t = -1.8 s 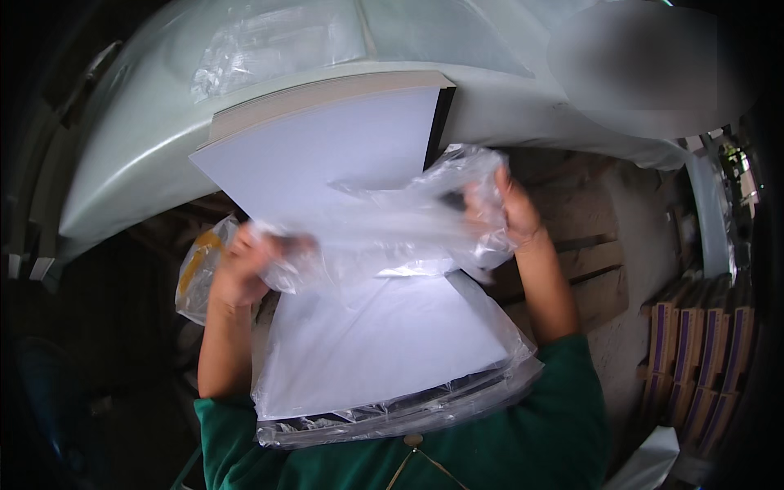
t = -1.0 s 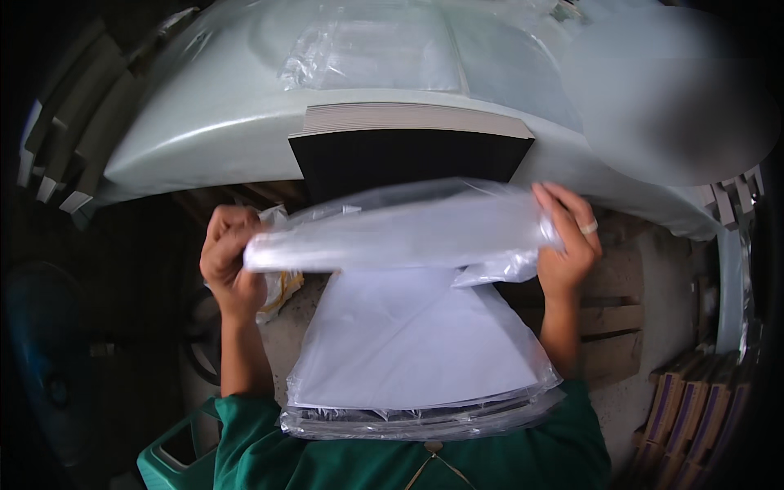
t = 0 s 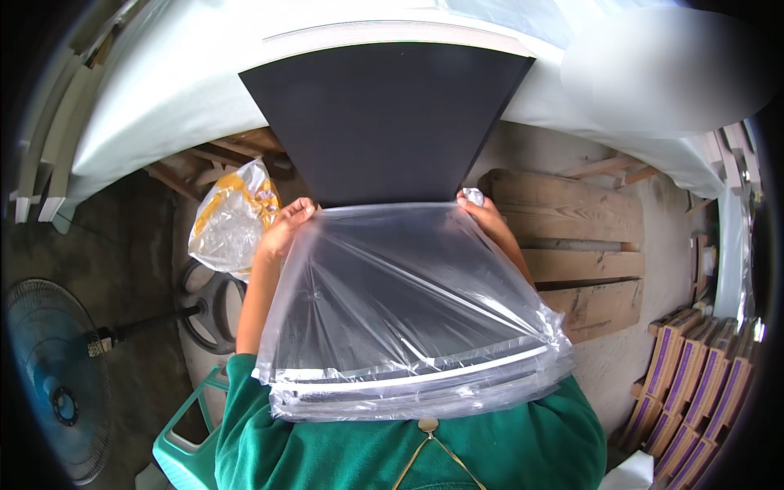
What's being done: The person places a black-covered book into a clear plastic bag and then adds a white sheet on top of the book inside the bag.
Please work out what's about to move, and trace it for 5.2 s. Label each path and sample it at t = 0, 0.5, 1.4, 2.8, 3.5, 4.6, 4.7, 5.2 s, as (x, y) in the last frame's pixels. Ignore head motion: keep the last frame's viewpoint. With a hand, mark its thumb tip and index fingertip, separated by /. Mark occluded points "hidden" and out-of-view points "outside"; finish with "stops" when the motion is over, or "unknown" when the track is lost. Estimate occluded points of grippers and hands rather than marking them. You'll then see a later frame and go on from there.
bunch of clear plastic bags: (474, 197) (521, 194) (433, 160) (515, 227) (467, 218) (467, 198) (485, 183) (495, 148)
black and white board: (404, 294) (423, 342) (423, 342) (423, 342) (423, 342) (423, 342) (423, 342) hidden
clear plastic bag: (404, 294) (423, 342) (423, 342) (423, 342) (423, 342) (423, 342) (423, 342) hidden
black and white board: (386, 122) (386, 122) (386, 122) (386, 122) (386, 122) (394, 261) (396, 259) (411, 316)
clear plastic bag: hidden hidden (414, 136) (395, 206) (367, 191) (391, 263) (392, 261) (411, 316)
left hand: (310, 211)/(309, 213) (438, 259)/(440, 179) (364, 144)/(369, 142) (276, 149)/(309, 143) (212, 252)/(244, 223) (315, 214)/(316, 216) (318, 217)/(317, 217) (455, 224)/(435, 127)
right hand: (463, 199)/(461, 196) (541, 148)/(451, 117) (427, 149)/(413, 130) (526, 207)/(499, 191) (523, 146)/(524, 141) (457, 203)/(452, 202) (473, 187)/(470, 185) (507, 90)/(422, 93)

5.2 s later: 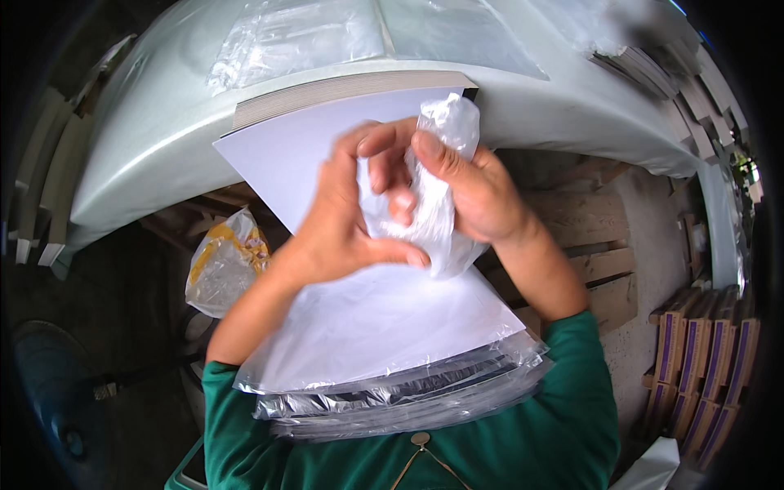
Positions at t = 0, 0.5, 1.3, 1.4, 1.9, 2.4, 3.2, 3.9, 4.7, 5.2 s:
bunch of clear plastic bags: (439, 184) (402, 205) (413, 226) (420, 230) (467, 218) (481, 185) (501, 224) (481, 221) (411, 205) (404, 206)
black and white board: (318, 153) (318, 153) (318, 153) (318, 153) (318, 153) (318, 153) (358, 283) (382, 334) stops
clear plastic bag: hidden hidden (388, 234) (385, 234) (358, 235) (408, 234) (383, 317) (382, 334) stops
left hand: (417, 255)/(390, 172) (372, 207)/(367, 198) (371, 214)/(373, 222) (364, 205)/(372, 215) (298, 218)/(312, 236) (295, 271)/(316, 253) (269, 335)/(281, 320) (297, 250)/(294, 245) (373, 220)/(365, 209) (362, 208)/(356, 211)
right hand: (431, 136)/(367, 149) (397, 197)/(385, 192) (409, 214)/(400, 200) (417, 225)/(413, 209) (466, 211)/(455, 201) (503, 196)/(470, 175) (532, 266)/(522, 248) (495, 187)/(470, 173) (398, 201)/(388, 184) (388, 209)/(380, 189)

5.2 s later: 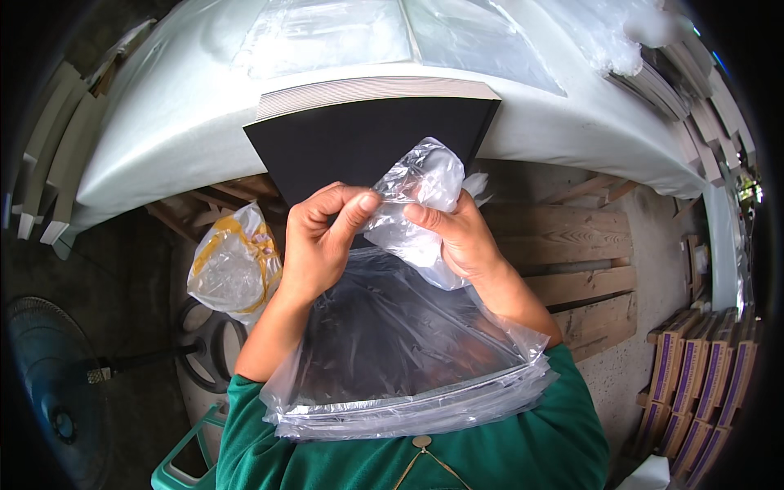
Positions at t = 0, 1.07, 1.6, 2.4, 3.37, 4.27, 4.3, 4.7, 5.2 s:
bunch of clear plastic bags: (425, 208) (440, 230) (459, 242) (481, 240) (543, 265) (474, 185) (465, 191) (416, 209) (410, 225)
black and white board: (368, 149) (368, 149) (368, 149) (368, 149) (384, 298) (398, 341) stops
clear plastic bag: (402, 202) (404, 224) (404, 230) (366, 222) (395, 294) (398, 341) stops
left hand: (384, 208)/(376, 210) (372, 199)/(375, 201) (339, 166)/(355, 196) (256, 182)/(268, 182) (294, 300)/(302, 285) (445, 264)/(446, 219) (441, 268)/(445, 231) (404, 249)/(384, 219) (369, 210)/(369, 212)
right hand: (409, 210)/(401, 190) (451, 225)/(424, 200) (479, 226)/(457, 227) (483, 243)/(459, 234) (544, 287)/(541, 250) (450, 166)/(394, 149) (449, 165)/(390, 144) (397, 202)/(385, 197) (404, 203)/(391, 191)

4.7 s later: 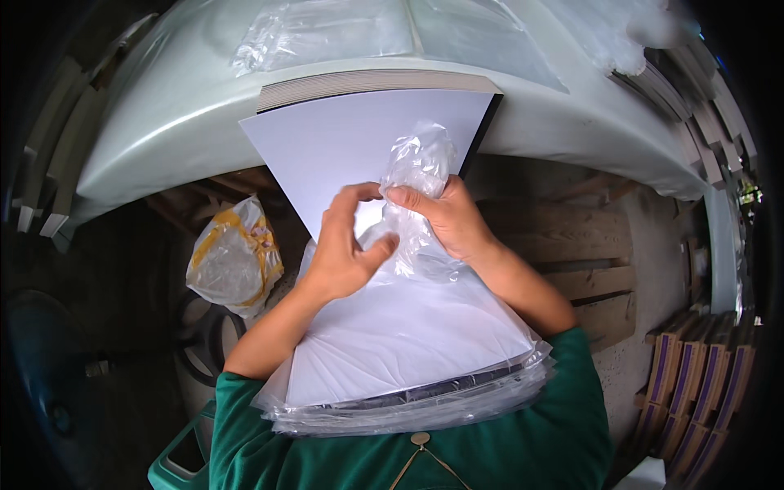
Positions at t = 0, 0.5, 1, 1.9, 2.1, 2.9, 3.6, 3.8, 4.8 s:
bunch of clear plastic bags: (416, 202) (410, 218) (406, 224) (444, 220) (429, 226) (430, 230) (413, 229) (418, 231) (433, 240)
left hand: (404, 242)/(385, 212) (369, 202)/(369, 204) (366, 203)/(368, 213) (350, 198)/(353, 206) (341, 191)/(342, 202) (363, 209)/(368, 206) (362, 211)/(365, 216) (361, 212)/(363, 226) (362, 203)/(365, 205)
right hand: (398, 195)/(385, 190) (404, 196)/(392, 184) (405, 203)/(389, 193) (439, 197)/(430, 186) (421, 201)/(417, 197) (452, 186)/(434, 188) (414, 210)/(405, 205) (413, 207)/(404, 201) (430, 236)/(435, 226)

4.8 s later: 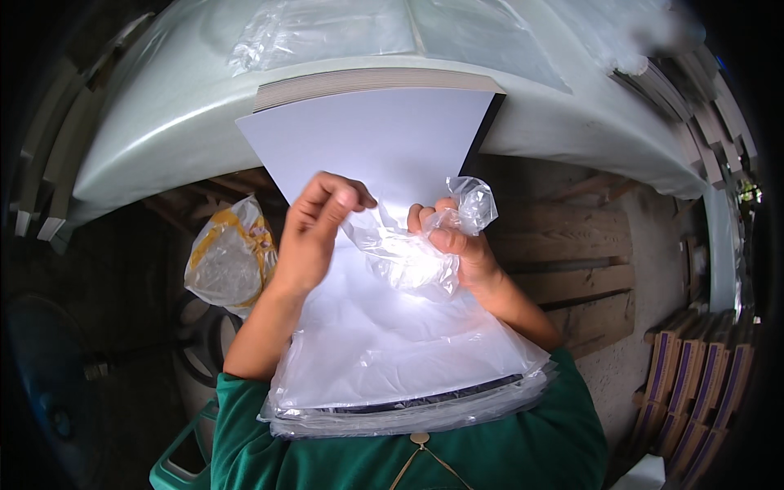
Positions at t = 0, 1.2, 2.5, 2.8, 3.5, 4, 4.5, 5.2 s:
bunch of clear plastic bags: (435, 243) (471, 217) (470, 248) (494, 208) (519, 204) (505, 240) (496, 227) (404, 202)
black and white board: (370, 153) (370, 153) (370, 153) (370, 153) (362, 226) (398, 299) (405, 338) (405, 338)
clear plastic bag: (392, 245) (442, 256) (395, 230) (493, 237) (257, 214) (402, 295) (405, 338) (405, 338)
left hand: (363, 205)/(365, 207) (356, 265)/(367, 269) (237, 194)/(268, 191) (258, 259)/(310, 228) (234, 224)/(233, 218) (306, 257)/(313, 249) (303, 236)/(303, 237) (393, 226)/(381, 220)
right hand: (431, 238)/(437, 229) (473, 182)/(462, 189) (468, 251)/(433, 229) (542, 190)/(488, 149) (525, 213)/(524, 188) (487, 251)/(477, 234) (514, 184)/(508, 178) (395, 195)/(380, 178)

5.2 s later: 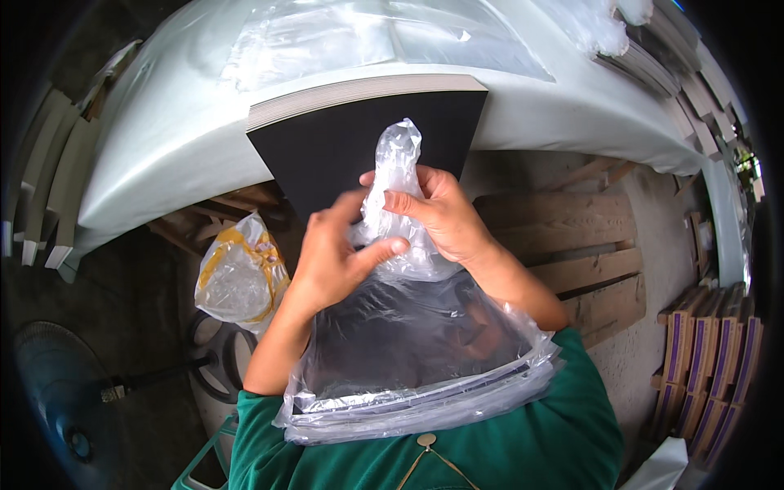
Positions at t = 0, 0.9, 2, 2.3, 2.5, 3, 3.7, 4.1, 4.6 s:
bunch of clear plastic bags: (398, 206) (394, 221) (410, 221) (446, 234) (449, 211) (453, 239) (447, 233) (483, 213) (523, 260)
black and white board: (349, 149) (349, 149) (349, 149) (349, 149) (349, 149) (349, 149) (349, 149) (367, 199) (376, 237)
clear plastic bag: hidden (362, 186) (385, 246) (343, 219) (397, 257) (376, 255) (344, 201) (366, 190) (376, 237)
left hand: (389, 230)/(378, 225) (363, 216)/(346, 222) (341, 242)/(350, 259) (221, 199)/(249, 190) (322, 274)/(331, 274) (281, 257)/(296, 237) (213, 242)/(227, 205) (246, 223)/(253, 178) (289, 252)/(297, 244)
right hand: (388, 199)/(373, 184) (381, 208)/(375, 208) (417, 192)/(396, 195) (450, 198)/(428, 199) (469, 171)/(447, 165) (463, 179)/(456, 193) (446, 192)/(464, 192) (504, 157)/(493, 125) (458, 230)/(454, 232)

